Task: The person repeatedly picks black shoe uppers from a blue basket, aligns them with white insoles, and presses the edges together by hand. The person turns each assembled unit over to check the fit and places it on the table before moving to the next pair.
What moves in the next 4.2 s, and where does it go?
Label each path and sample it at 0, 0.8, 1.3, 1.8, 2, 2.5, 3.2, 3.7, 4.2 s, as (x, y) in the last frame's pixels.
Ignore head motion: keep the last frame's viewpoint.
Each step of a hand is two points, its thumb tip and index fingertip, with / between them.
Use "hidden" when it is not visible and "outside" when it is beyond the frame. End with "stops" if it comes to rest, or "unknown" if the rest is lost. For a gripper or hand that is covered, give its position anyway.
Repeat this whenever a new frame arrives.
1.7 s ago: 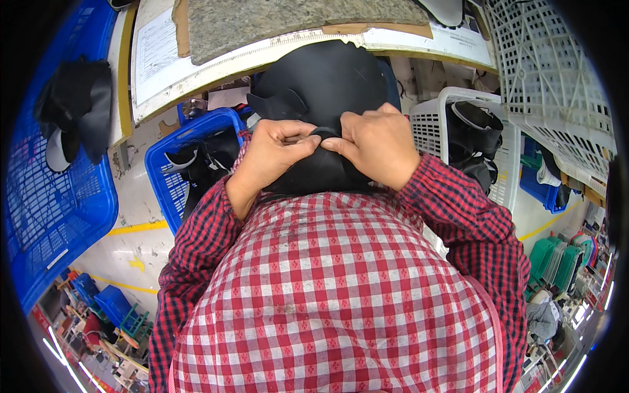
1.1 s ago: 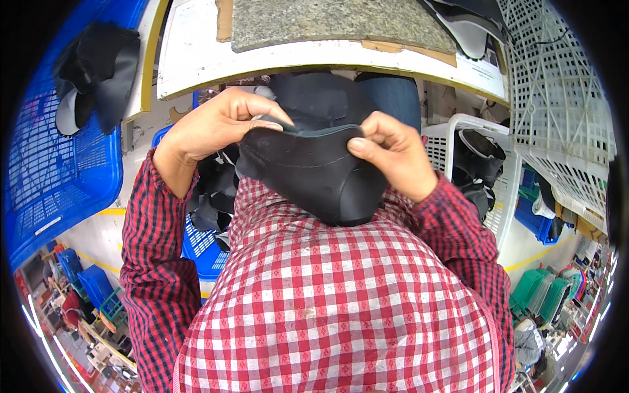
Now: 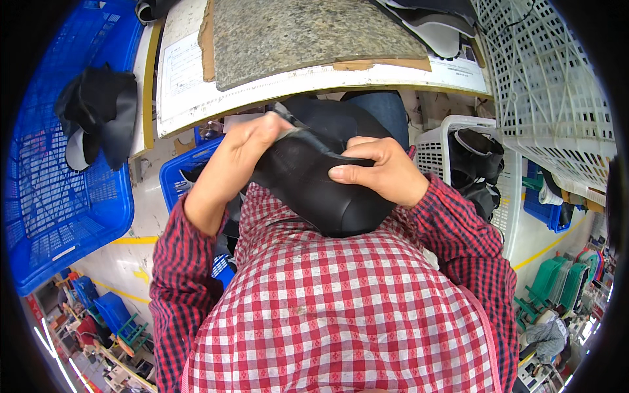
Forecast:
black shoe upper with grey lining: (329, 177) (322, 185) (325, 184) (344, 186) (350, 188) (350, 189) (336, 189) (327, 189) (334, 191)
left hand: (280, 114)/(298, 137) (300, 174)/(272, 136) (304, 172)/(272, 144) (316, 175)/(296, 151) (328, 200)/(319, 185) (322, 187)/(310, 165) (307, 172)/(284, 146) (299, 170)/(295, 162) (313, 177)/(298, 144)
right hand: (333, 180)/(337, 176) (311, 182)/(310, 151) (314, 146)/(313, 146) (315, 137)/(322, 153) (315, 142)/(319, 155) (348, 98)/(332, 148) (321, 187)/(338, 160) (316, 185)/(322, 159) (319, 164)/(320, 160)

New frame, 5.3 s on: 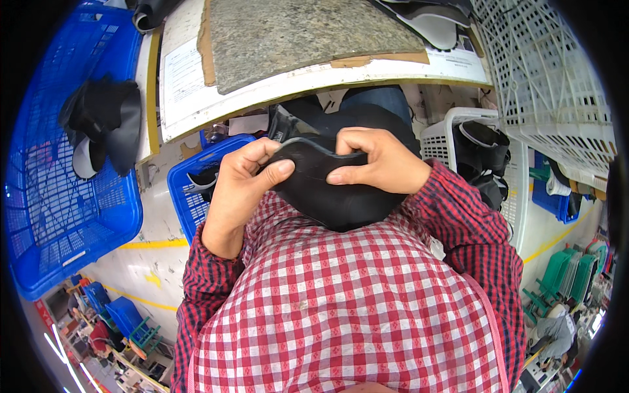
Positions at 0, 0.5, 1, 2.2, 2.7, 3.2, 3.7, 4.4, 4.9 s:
black shoe upper with grey lining: (336, 177) (325, 174) (222, 203) (312, 156) (322, 147) (315, 145) (282, 143) (291, 147) (297, 146)
left hand: (290, 166)/(291, 158) (293, 159)/(290, 152) (187, 96)/(191, 120) (281, 229)/(270, 193) (320, 201)/(317, 200) (264, 147)/(259, 148) (297, 162)/(298, 133) (285, 187)/(286, 177) (289, 187)/(291, 174)
right hand: (333, 181)/(349, 167) (333, 157)/(339, 160) (296, 128)/(276, 92) (395, 147)/(379, 139) (401, 145)/(399, 144) (385, 156)/(378, 149) (339, 151)/(331, 134) (356, 170)/(339, 147) (356, 172)/(350, 156)

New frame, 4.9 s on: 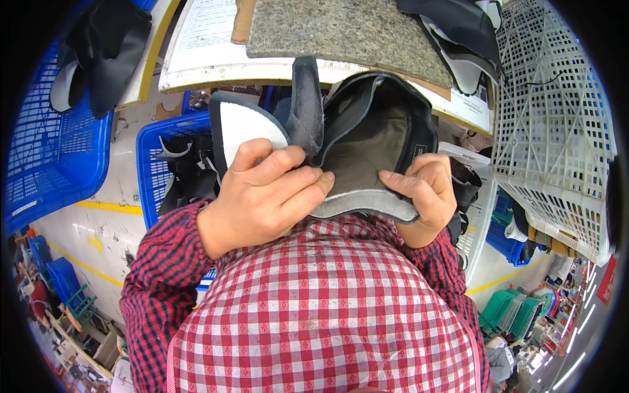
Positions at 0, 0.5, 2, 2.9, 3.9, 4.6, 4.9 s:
black shoe upper with grey lining: (329, 147) (368, 167) (347, 152) (353, 156) (341, 163) stops
left hand: (309, 191)/(318, 178) (346, 182)/(349, 169) (320, 193)/(332, 184) (336, 140)/(340, 139) (335, 140)/(343, 137) (338, 142)/(347, 143) (339, 155)/(334, 154)
right hand: (380, 192)/(385, 176) (415, 185)/(414, 168) (356, 156)/(348, 148) (365, 165)/(369, 161) (361, 150)/(375, 138) (363, 148)/(375, 140) (369, 142)/(385, 121)

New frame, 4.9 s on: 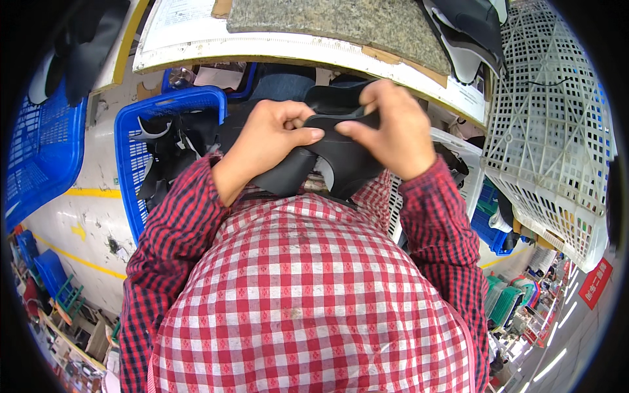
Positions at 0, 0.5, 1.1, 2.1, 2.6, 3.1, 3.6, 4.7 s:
black shoe upper with grey lining: (319, 147) (315, 146) (328, 139) (329, 143) (308, 139) hidden hidden hidden
black shoe upper with grey lining: (467, 22) (467, 22) (467, 22) (467, 22) (467, 22) (467, 22) (380, 37) (386, 101)
left hand: (319, 136)/(314, 134) (316, 140)/(322, 130) (338, 110)/(344, 108) (339, 138)/(331, 129) (318, 148)/(316, 140) unknown
right hand: (351, 123)/(370, 102) (349, 143)/(354, 122) (368, 129)/(383, 117) (362, 124)/(367, 124) (359, 133)/(365, 132) (485, 42)/(463, 39) (360, 91)/(370, 83) (501, 76)/(504, 71)

